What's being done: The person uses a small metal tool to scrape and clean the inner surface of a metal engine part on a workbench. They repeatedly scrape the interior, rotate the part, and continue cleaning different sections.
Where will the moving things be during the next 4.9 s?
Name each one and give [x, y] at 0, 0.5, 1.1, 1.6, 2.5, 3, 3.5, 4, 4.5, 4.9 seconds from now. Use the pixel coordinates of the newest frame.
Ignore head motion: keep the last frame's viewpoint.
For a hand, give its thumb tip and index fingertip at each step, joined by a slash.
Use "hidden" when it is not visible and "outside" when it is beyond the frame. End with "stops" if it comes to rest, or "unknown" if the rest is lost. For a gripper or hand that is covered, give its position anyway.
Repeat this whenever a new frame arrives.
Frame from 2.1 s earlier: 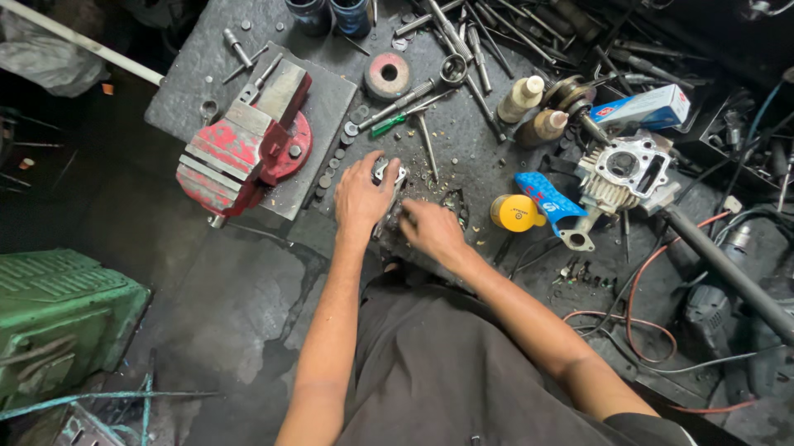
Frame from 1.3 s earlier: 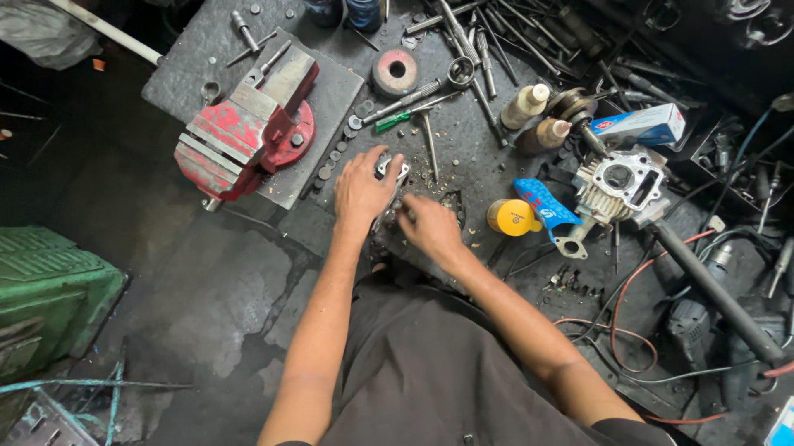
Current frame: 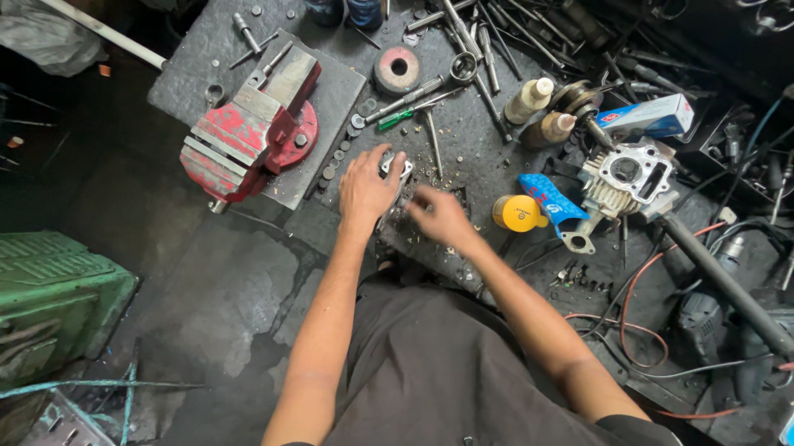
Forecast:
finned silver engine cylinder block: [393, 182] [394, 186] [379, 192] [398, 183] [399, 183] [400, 184] [403, 187] [410, 186] [407, 183] [408, 189]
small metal scraper blade: hidden hidden hidden [416, 198] [416, 194] [416, 191] [428, 208] [442, 225] [455, 243] [444, 204]
left hand: [402, 157]/[387, 146] [393, 154]/[380, 142] [393, 201]/[361, 170] [416, 165]/[405, 155] [417, 165]/[405, 154] [418, 165]/[406, 155] [421, 167]/[408, 155] [426, 173]/[404, 145] [390, 173]/[380, 133] [390, 174]/[401, 132]
right hand: [405, 205]/[413, 198] [400, 215]/[407, 212] [460, 209]/[464, 216] [416, 203]/[425, 201] [408, 203]/[409, 189] [416, 196]/[425, 190] [410, 209]/[415, 198] [447, 222]/[452, 232] [460, 253]/[465, 249] [447, 213]/[456, 201]

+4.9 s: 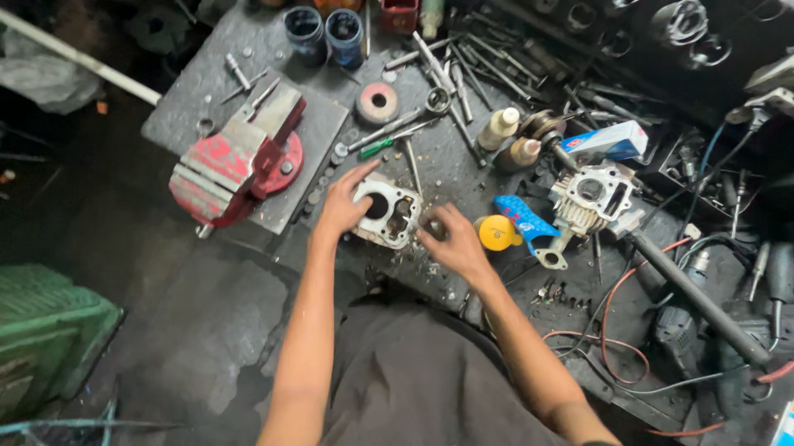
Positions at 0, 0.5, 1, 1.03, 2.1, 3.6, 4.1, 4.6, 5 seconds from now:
small metal scraper blade: [418, 227] hidden hidden hidden [398, 236] [405, 233] [415, 222] [423, 220] [428, 213]
left hand: [368, 199]/[377, 161] [388, 188]/[391, 170] [386, 183]/[390, 169] [386, 184]/[390, 169] [384, 181]/[383, 170] [377, 179]/[373, 179] stops
right hand: [421, 235]/[429, 224] [399, 236]/[405, 230] [400, 237]/[404, 229] [401, 234]/[406, 228] [408, 240]/[408, 230] [413, 234]/[413, 225] [423, 227]/[423, 218] [429, 224]/[430, 215] [435, 219]/[436, 211]

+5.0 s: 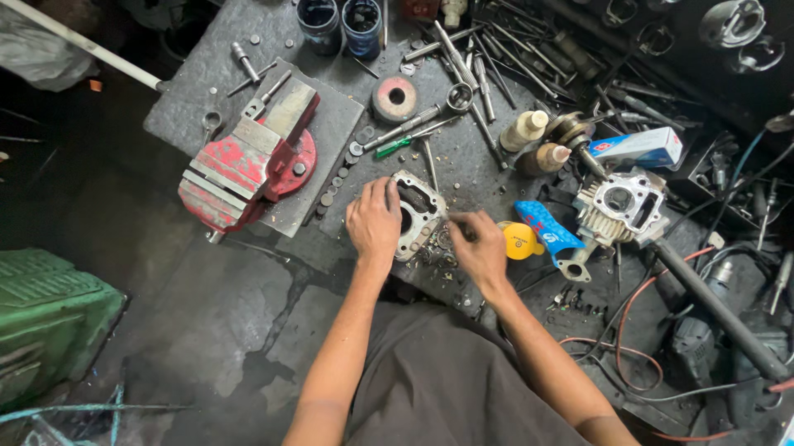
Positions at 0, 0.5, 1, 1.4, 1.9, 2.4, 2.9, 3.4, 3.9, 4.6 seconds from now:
small metal scraper blade: [443, 219] [439, 220] [430, 244] [428, 247] [438, 239] [439, 233] [437, 231] [436, 226] stops
right hand: [451, 226]/[452, 217] [445, 227]/[448, 219] [438, 248]/[442, 239] [439, 253]/[442, 243] [445, 243]/[449, 236] [445, 235]/[449, 228] [444, 234]/[446, 225] [446, 228]/[448, 219] stops

